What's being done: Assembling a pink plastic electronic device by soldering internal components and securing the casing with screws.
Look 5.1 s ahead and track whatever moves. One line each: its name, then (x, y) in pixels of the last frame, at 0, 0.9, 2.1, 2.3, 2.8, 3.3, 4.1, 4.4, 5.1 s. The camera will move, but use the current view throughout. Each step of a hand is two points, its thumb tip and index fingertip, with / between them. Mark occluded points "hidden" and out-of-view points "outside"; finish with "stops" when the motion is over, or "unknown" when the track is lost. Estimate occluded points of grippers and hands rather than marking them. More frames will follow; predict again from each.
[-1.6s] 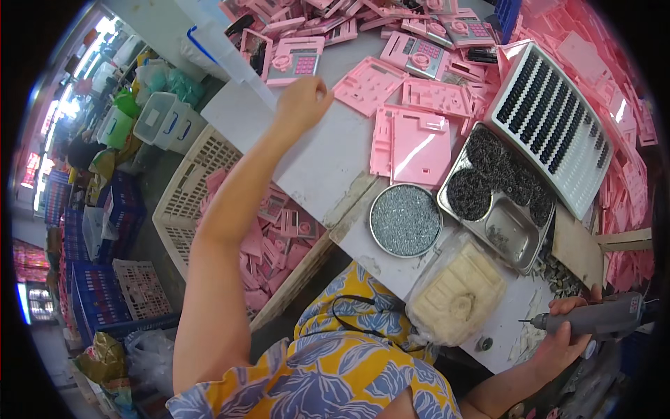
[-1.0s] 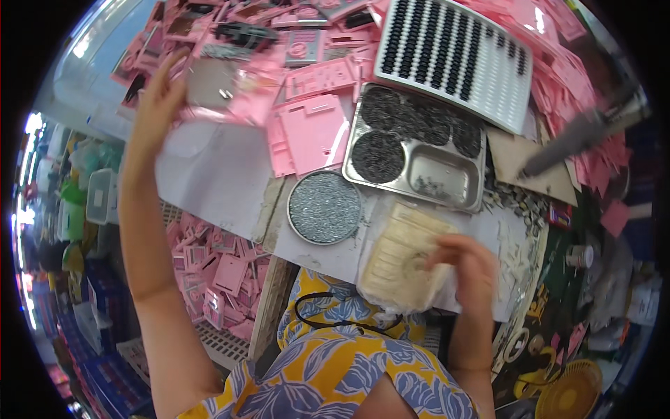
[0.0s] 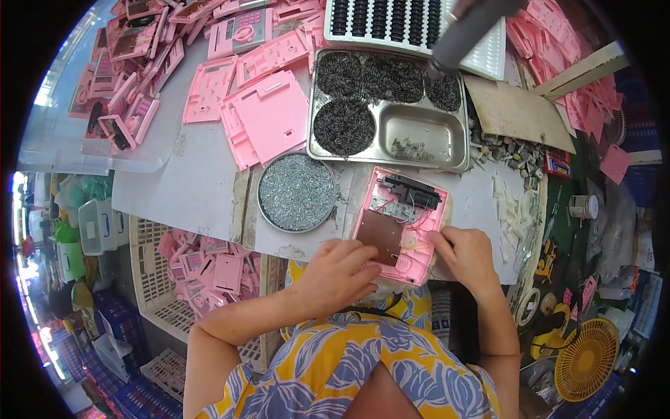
left hand: (373, 284)/(385, 267) (388, 274)/(393, 258) (338, 289)/(345, 273) (352, 274)/(354, 264) (348, 276)/(354, 267) (351, 276)/(357, 265) (348, 276)/(350, 265) (348, 277)/(354, 266) (343, 274)/(349, 265)
right hand: (431, 237)/(443, 242) (428, 294)/(428, 261) (351, 276)/(361, 267) (370, 287)/(370, 270) (506, 32)/(506, 25) (507, 16)/(507, 8) (409, 269)/(409, 258) (406, 271)/(408, 261) (404, 272)/(410, 260)

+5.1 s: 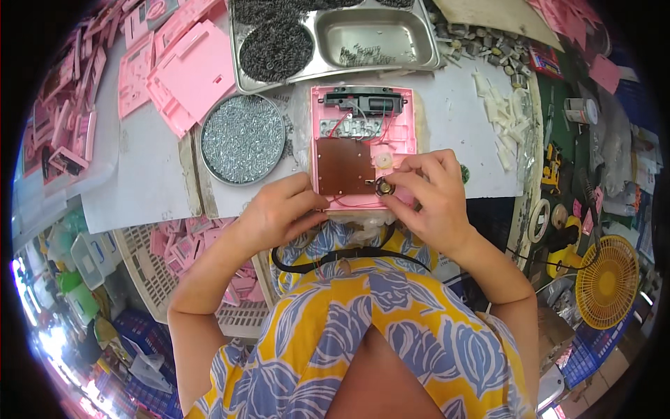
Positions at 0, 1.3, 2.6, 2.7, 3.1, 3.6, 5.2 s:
small metal spring: hidden hidden (416, 220) (433, 194) (444, 157) (381, 160) hidden
white plastic latch: hidden hidden (444, 222) (458, 200) (464, 162) (404, 157) hidden
small silver motor: hidden (464, 75) (464, 75) (464, 75) (464, 75) (464, 75) (425, 123)
left hand: (321, 218)/(323, 206) (351, 49)/(348, 43) (401, 243)/(415, 224) (401, 215)/(409, 194) (382, 178)/(381, 173) (365, 196)/(366, 186) (414, 142)/(414, 110)
right hand: (391, 199)/(394, 183) (489, 111)/(493, 105) (436, 241)/(427, 207) (448, 229)/(445, 182) (456, 178)/(449, 147) (414, 170)/(409, 147) (435, 133)/(437, 112)

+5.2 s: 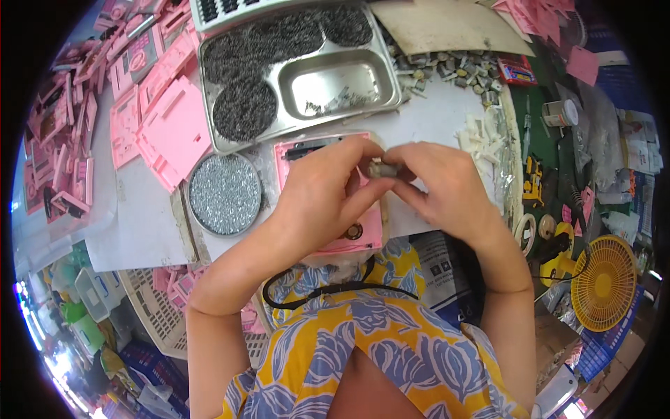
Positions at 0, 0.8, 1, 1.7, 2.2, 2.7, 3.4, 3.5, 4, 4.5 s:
small silver motor: (384, 169) (500, 187) (502, 187) (440, 204) (416, 225) (382, 232) (371, 249) (370, 248) (396, 201) (364, 173)
small white plastic motor cam: hidden hidden hidden hidden hidden (375, 245) (363, 248) (362, 248) (384, 204) (352, 176)
left hand: (376, 188)/(373, 157) (486, 50)/(463, 42) (482, 49)/(464, 43) (355, 240)/(361, 228) (370, 250)/(368, 220) (370, 250)/(364, 218) (357, 255)/(355, 246) (353, 252)/(353, 247) (332, 187)/(328, 179) (307, 213)/(303, 204)
right hand: (396, 176)/(396, 156) (498, 208)/(502, 198) (498, 207)/(505, 198) (444, 215)/(436, 191) (414, 239)/(412, 204) (384, 250)/(377, 214) (375, 257)/(371, 243) (375, 256)/(368, 242) (394, 209)/(400, 191) (368, 183)/(373, 163)

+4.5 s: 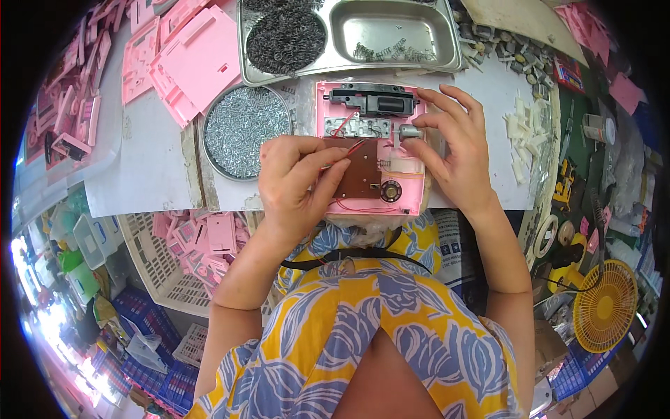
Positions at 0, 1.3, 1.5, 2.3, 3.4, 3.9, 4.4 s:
small silver motor: (410, 132) (430, 143) (427, 144) hidden hidden (406, 133) (406, 133)
left hand: (340, 164)/(340, 153) (354, 164)/(351, 152) (355, 167)/(351, 155) (357, 126)/(359, 111) (331, 145)/(326, 135) (339, 145)/(330, 124) (360, 138)/(361, 128)
right hand: (412, 143)/(422, 123) (428, 150)/(434, 138) (426, 150)/(433, 139) (381, 138)/(383, 128) (367, 148)/(366, 139) (400, 136)/(403, 128) (410, 140)/(414, 134)

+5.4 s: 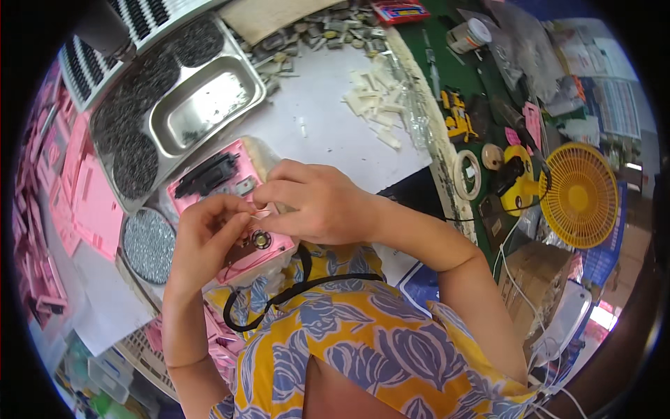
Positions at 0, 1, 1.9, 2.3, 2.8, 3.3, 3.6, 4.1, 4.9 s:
black-handled soldering iron: (518, 126) (409, 184) (290, 213) (279, 229) (283, 225) (282, 222) (312, 204) (303, 202) (279, 211)
left hand: (240, 215)/(245, 216) (246, 201)/(239, 197) stops
right hand: (284, 226)/(278, 217) (424, 181)/(434, 164) (321, 213)/(328, 187) (314, 223)/(315, 210) (317, 219)/(318, 205) (316, 219)/(322, 193) (343, 203)/(353, 173) (338, 206)/(349, 176) (313, 217)/(318, 191)

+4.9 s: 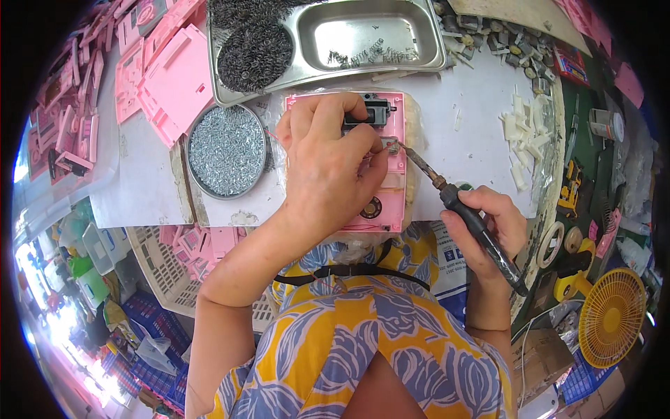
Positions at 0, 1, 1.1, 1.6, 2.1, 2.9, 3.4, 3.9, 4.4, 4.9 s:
black-handled soldering iron: (459, 206) (476, 210) (477, 210) (482, 209) (489, 203) (389, 97) (382, 88) (467, 101) (441, 190) (430, 187)
left hand: (375, 155)/(371, 150) (376, 154)/(371, 151) (376, 154)/(372, 151) (378, 155)/(373, 149) (298, 171)/(294, 149) (346, 142)/(348, 130) (346, 141)/(354, 135) (355, 143)/(347, 134) (350, 136)/(333, 138) (347, 134)/(330, 136)
right hand: (438, 214)/(462, 195) (454, 217)/(482, 200) (456, 216)/(484, 199) (461, 214)/(489, 199) (470, 205)/(496, 190) (359, 141)/(372, 62) (355, 132)/(359, 59) (430, 130)/(460, 73) (426, 199)/(438, 170) (415, 196)/(424, 171)

